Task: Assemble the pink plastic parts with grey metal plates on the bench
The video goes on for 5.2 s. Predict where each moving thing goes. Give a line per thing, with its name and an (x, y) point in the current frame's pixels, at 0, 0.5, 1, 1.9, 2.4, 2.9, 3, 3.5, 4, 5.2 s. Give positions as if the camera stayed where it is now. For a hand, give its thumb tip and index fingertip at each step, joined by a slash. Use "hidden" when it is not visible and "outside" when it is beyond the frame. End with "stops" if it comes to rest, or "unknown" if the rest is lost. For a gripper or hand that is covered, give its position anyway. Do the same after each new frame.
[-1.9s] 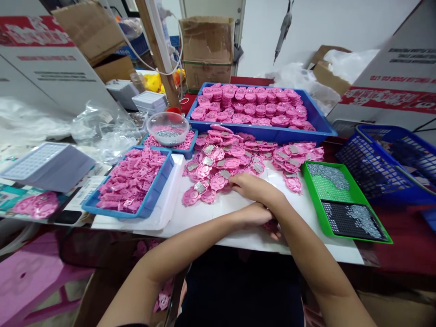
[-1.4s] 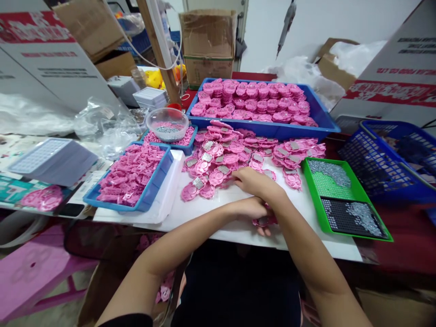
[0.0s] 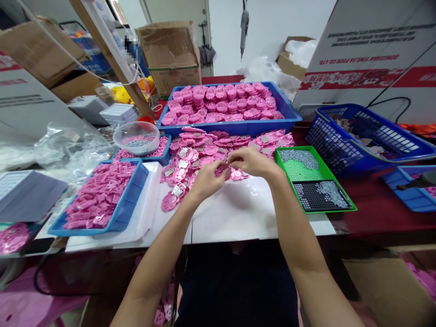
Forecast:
pink plastic shell with grey plate: (222, 169) (222, 172) (230, 168) (228, 165) (219, 161) (226, 170) (226, 171) (229, 171) (235, 169) (233, 172)
left hand: (196, 170)/(198, 167) (196, 167)/(196, 169) (203, 167)/(200, 169) (203, 165)/(206, 162) (194, 156)/(197, 159) (193, 160)/(196, 161) (193, 161)/(196, 161) (197, 163)/(199, 162) (202, 166)/(203, 162) (201, 169)/(204, 164)
right hand: (201, 164)/(196, 167) (200, 165)/(196, 167) (140, 172)/(140, 175) (135, 187)/(127, 190) (187, 161)/(189, 154) (203, 165)/(201, 164) (203, 166)/(200, 165) (203, 169)/(197, 166) (206, 167)/(203, 159) (208, 169)/(203, 163)

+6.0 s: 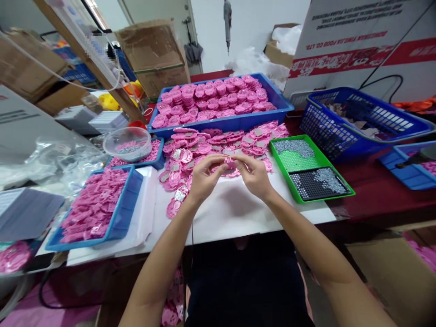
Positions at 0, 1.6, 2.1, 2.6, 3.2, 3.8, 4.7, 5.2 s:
pink plastic shell with grey plate: (229, 163) (279, 123) hidden hidden hidden hidden hidden hidden
pink plastic shell with grey plate: hidden (238, 165) (217, 165) (214, 167) (226, 171) (226, 171) (230, 169) (231, 174)
left hand: (196, 166)/(195, 160) (201, 174)/(202, 165) (181, 152)/(180, 148) (186, 156)/(183, 154) (194, 166)/(191, 165) (197, 171)/(198, 168) (198, 174)/(200, 172) (198, 171)/(198, 172)
right hand: (202, 162)/(196, 159) (243, 120)/(245, 118) (186, 162)/(187, 164) unknown

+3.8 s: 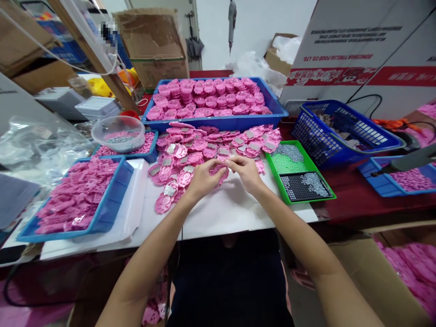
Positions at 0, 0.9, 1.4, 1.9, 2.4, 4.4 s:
right hand: (193, 161)/(193, 164) (199, 158)/(200, 163) (228, 151)/(231, 142) (205, 155)/(202, 155) (190, 164)/(194, 169) (144, 151)/(143, 152)

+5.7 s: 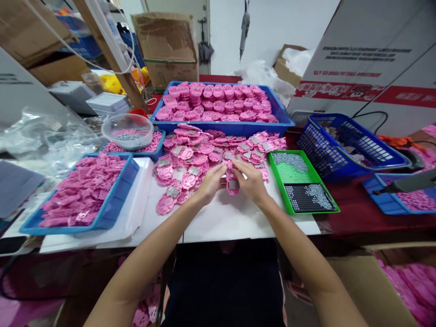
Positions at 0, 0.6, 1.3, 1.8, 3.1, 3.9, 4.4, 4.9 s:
handful of small pink plastic pieces: hidden hidden hidden hidden (111, 169) (94, 171) (95, 167) (84, 168)
left hand: (197, 165)/(199, 168) (199, 167)/(198, 171) (199, 173)/(202, 171) (196, 170)/(197, 171) (75, 183)/(43, 158) (50, 177)/(36, 160) (8, 155)/(37, 160) unknown
right hand: (202, 169)/(196, 161) (201, 173)/(194, 163) (205, 172)/(200, 170) (205, 170)/(200, 168) (41, 160)/(43, 155) (8, 156)/(32, 171) (6, 142)/(29, 163) (22, 148)/(28, 162)

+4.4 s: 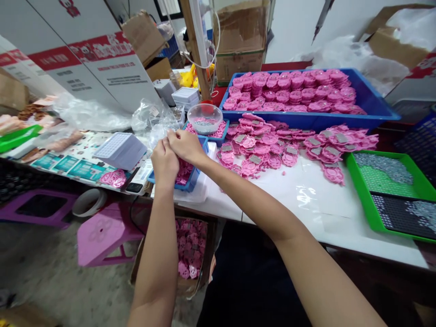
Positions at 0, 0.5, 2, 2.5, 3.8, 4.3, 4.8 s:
handful of small pink plastic pieces: (175, 153) (169, 153) (174, 140) (188, 126) (242, 195) (231, 194) (224, 193)
right hand: (133, 128)/(140, 145) (139, 133)/(141, 143) (146, 127)/(140, 130) (167, 118)/(157, 114) (220, 186)/(218, 184) (209, 185)/(207, 183) (204, 186)/(203, 181)

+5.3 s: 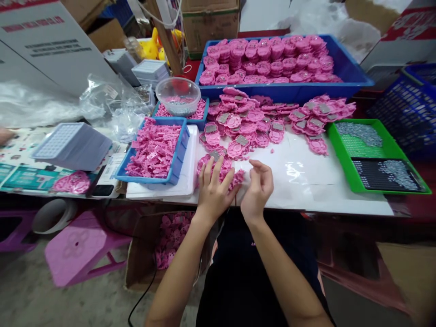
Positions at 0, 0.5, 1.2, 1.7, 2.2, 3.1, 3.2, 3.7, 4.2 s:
handful of small pink plastic pieces: (219, 174) (218, 177) (235, 175) (236, 180) stops
pink plastic shell with grey plate: hidden hidden hidden hidden hidden (292, 130) (286, 124) (315, 169) (307, 179)
left hand: (205, 184)/(202, 169) (201, 185)/(201, 176) (202, 228)/(200, 232) (195, 202)/(195, 198) (210, 227)/(210, 220) (248, 132)/(252, 129) (248, 126)/(248, 125) (276, 154)/(274, 152) (271, 170)/(266, 169)
right hand: (223, 172)/(221, 165) (229, 248)/(225, 246) (211, 189)/(204, 172) (248, 193)/(240, 184) (254, 150)/(250, 148) (273, 135)/(264, 138) (257, 145)/(252, 144) (260, 135)/(254, 138) (268, 154)/(268, 162)

